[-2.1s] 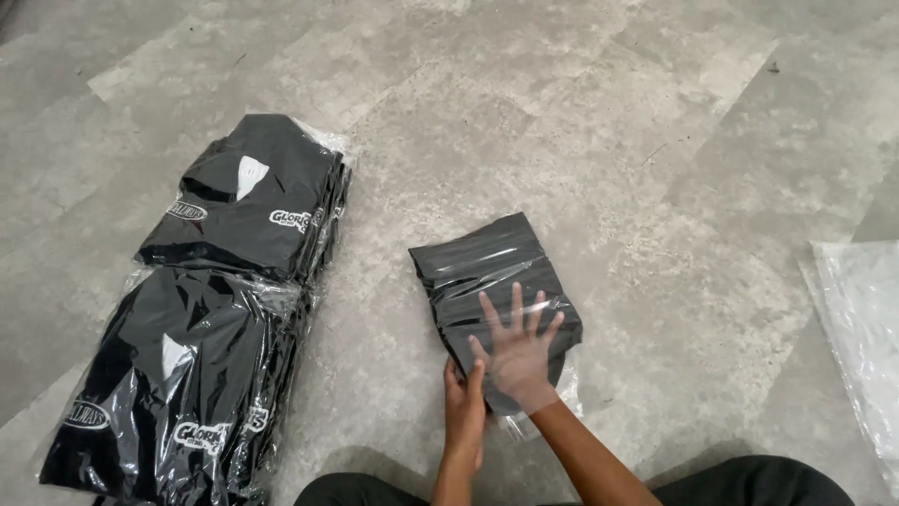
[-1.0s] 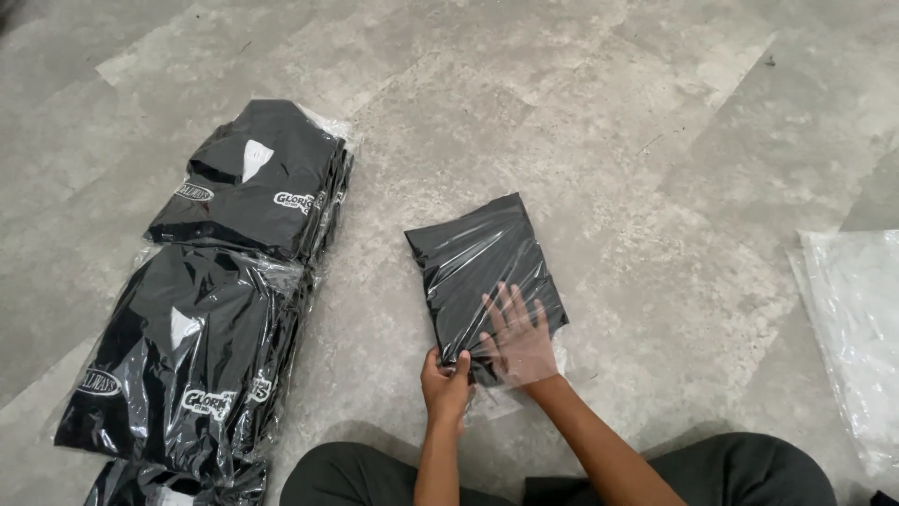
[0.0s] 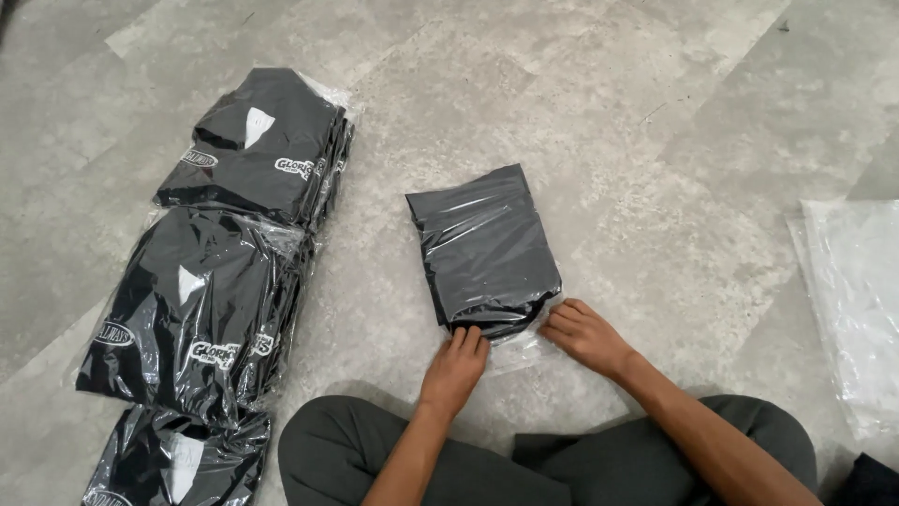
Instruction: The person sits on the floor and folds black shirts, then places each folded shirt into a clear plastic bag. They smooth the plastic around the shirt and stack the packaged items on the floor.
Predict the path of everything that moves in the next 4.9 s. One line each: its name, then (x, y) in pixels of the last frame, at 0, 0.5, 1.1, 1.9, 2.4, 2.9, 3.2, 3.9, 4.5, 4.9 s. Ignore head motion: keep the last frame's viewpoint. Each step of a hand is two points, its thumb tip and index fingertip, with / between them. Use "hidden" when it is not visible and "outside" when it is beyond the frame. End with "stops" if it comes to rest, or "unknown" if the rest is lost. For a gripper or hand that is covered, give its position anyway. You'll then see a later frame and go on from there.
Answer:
left hand: (467, 358)/(477, 350) (472, 367)/(476, 363) (465, 372)/(462, 371) (452, 336)/(442, 336) (445, 341)/(427, 347) (441, 336)/(434, 339) (493, 315)/(480, 287) (506, 305)/(489, 263) (506, 308)/(489, 267) (501, 300)/(488, 263)
right hand: (541, 333)/(545, 335) (536, 351)/(539, 333) (562, 339)/(566, 339) (554, 316)/(569, 302) (562, 309)/(574, 298) (580, 288)/(586, 286) (533, 309)/(527, 285) (501, 293)/(486, 261) (502, 293)/(487, 262) (532, 255)/(520, 236)

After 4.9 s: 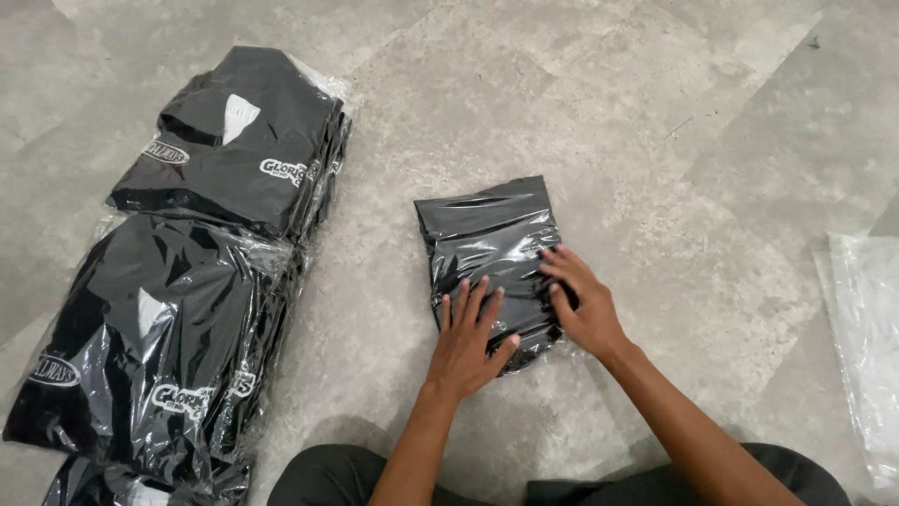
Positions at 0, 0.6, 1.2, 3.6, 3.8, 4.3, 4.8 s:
black shirt packed in clear plastic bag: (492, 270) (502, 281) (540, 308) (549, 325) (546, 318) (539, 315) (538, 315)
left hand: (517, 337)/(502, 292) (536, 370)/(530, 343) (507, 345)/(508, 332) (578, 218)/(570, 198) (528, 281)/(519, 248) (536, 322)/(519, 280) (534, 321)/(518, 281)
right hand: (553, 288)/(540, 265) (554, 278)/(552, 286) (570, 248)/(564, 246) (552, 405)/(566, 448) (601, 355)/(595, 345) (542, 330)/(553, 287) (542, 328)/(551, 286)

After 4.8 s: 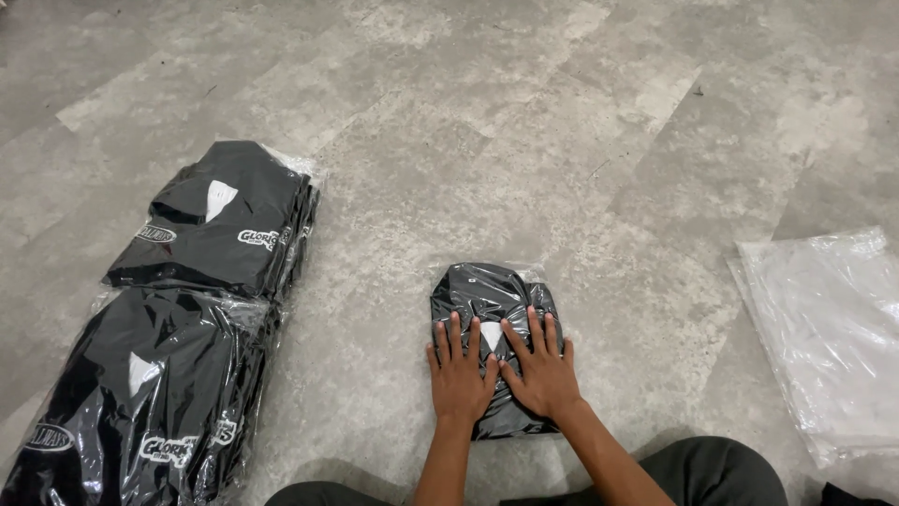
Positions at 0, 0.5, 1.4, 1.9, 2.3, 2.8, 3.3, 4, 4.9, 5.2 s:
black shirt packed in clear plastic bag: (496, 349) (502, 370) outside outside outside outside outside outside hidden hidden
left hand: (493, 355)/(474, 319) (447, 359)/(420, 358) outside outside outside outside outside outside/(53, 488) outside outside
right hand: (500, 360)/(504, 320) (544, 348)/(567, 346) outside outside outside outside outside outside outside outside

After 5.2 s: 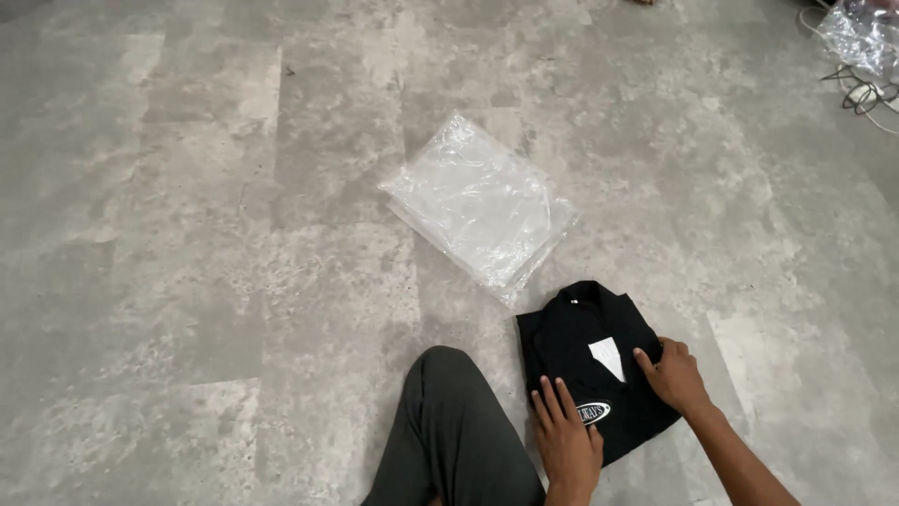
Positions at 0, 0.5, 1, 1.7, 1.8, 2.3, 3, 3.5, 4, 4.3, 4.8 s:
folded black collared shirt: (597, 368) (606, 374) (618, 373) (621, 381) (623, 380) (601, 358) (272, 371) (241, 389) (252, 391) stops
left hand: (594, 428)/(558, 381) (619, 476)/(561, 407) (600, 453)/(552, 410) (583, 404)/(545, 390) (583, 396)/(546, 382) (552, 380)/(520, 343) (233, 421)/(212, 397) (249, 398)/(194, 390) (255, 399)/(212, 388) (263, 402)/(220, 391) (323, 349)/(323, 328)
right hand: (635, 350)/(657, 340) (638, 355)/(654, 365) (652, 356)/(649, 370) (648, 352)/(643, 354) (650, 353)/(652, 343) (646, 327)/(634, 320) (300, 324)/(302, 305) (253, 393)/(245, 349) (260, 391)/(252, 349) (268, 395)/(258, 353) (370, 312)/(357, 296)

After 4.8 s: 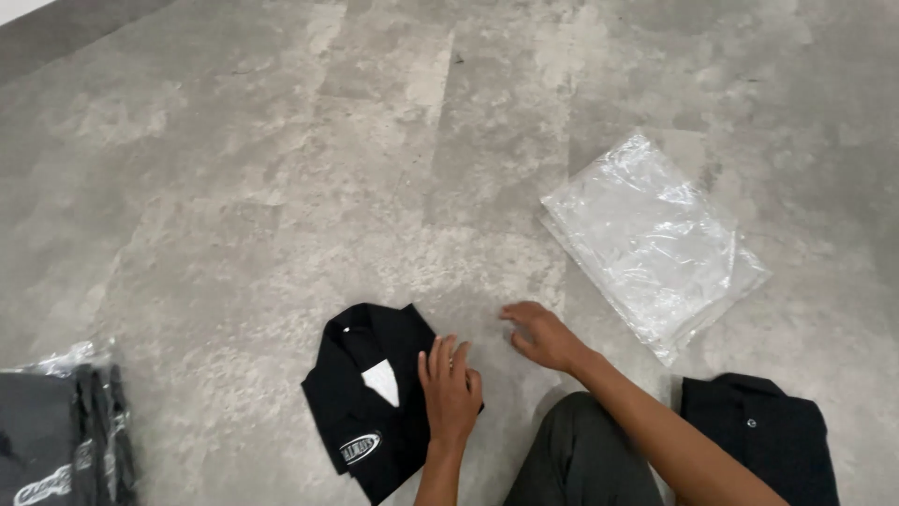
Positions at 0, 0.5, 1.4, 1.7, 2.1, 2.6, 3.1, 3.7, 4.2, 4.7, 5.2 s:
folded black collared shirt: (382, 398) (382, 398) (382, 398) (382, 398) (382, 398) (382, 398) (382, 398) (382, 398) (382, 398) (385, 403) (390, 357)
clear plastic bag: hidden (613, 345) (575, 292) (552, 300) (517, 309) (404, 433) (265, 472) (258, 505) outside outside outside
left hand: (465, 368)/(468, 345) (623, 339)/(627, 305) (563, 335)/(567, 323) (532, 338)/(516, 327) (482, 350)/(489, 334) (332, 429)/(358, 389) outside/(240, 505) outside (308, 497)/(291, 476) (330, 478)/(314, 450) (351, 453)/(324, 426)
right hand: (511, 336)/(498, 316) (627, 298)/(625, 286) (613, 347)/(597, 329) (593, 358)/(570, 346) (571, 366)/(540, 337) (414, 456)/(374, 447) (334, 458)/(314, 440) (351, 448)/(349, 416) (368, 366)/(357, 345) (387, 362)/(413, 340) (408, 324)/(416, 313)

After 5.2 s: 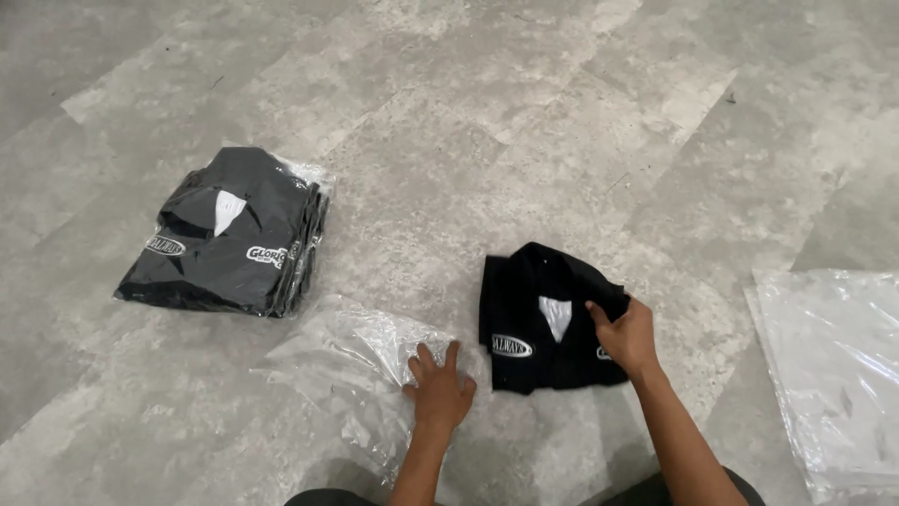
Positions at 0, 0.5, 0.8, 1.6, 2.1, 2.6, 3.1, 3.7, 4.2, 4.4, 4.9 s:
folded black collared shirt: (553, 320) (580, 337) (580, 339) (617, 336) (569, 365) (576, 364) (551, 359) (556, 361) (567, 350) (588, 359) (579, 358)
clear plastic bag: (377, 377) (385, 378) (390, 386) (398, 368) (397, 376) (399, 366) (412, 365) (402, 374) (380, 358) (402, 342) (418, 336)
left hand: (468, 378)/(454, 342) (445, 365)/(420, 332) (379, 385)/(342, 392) (450, 399)/(440, 357) (454, 401)/(450, 360) (503, 377)/(465, 351) (528, 386)/(467, 347) (413, 369)/(368, 354) (425, 380)/(399, 357) (439, 373)/(417, 344) (451, 398)/(442, 385)
right hand: (590, 303)/(597, 297) (614, 373)/(616, 341) (667, 364)/(651, 356) (665, 336)/(666, 292) (566, 351)/(605, 309) (592, 357)/(629, 338) (562, 374)/(571, 336) (547, 411)/(572, 339) (563, 387)/(600, 329) (583, 381)/(620, 320) (570, 382)/(607, 320)

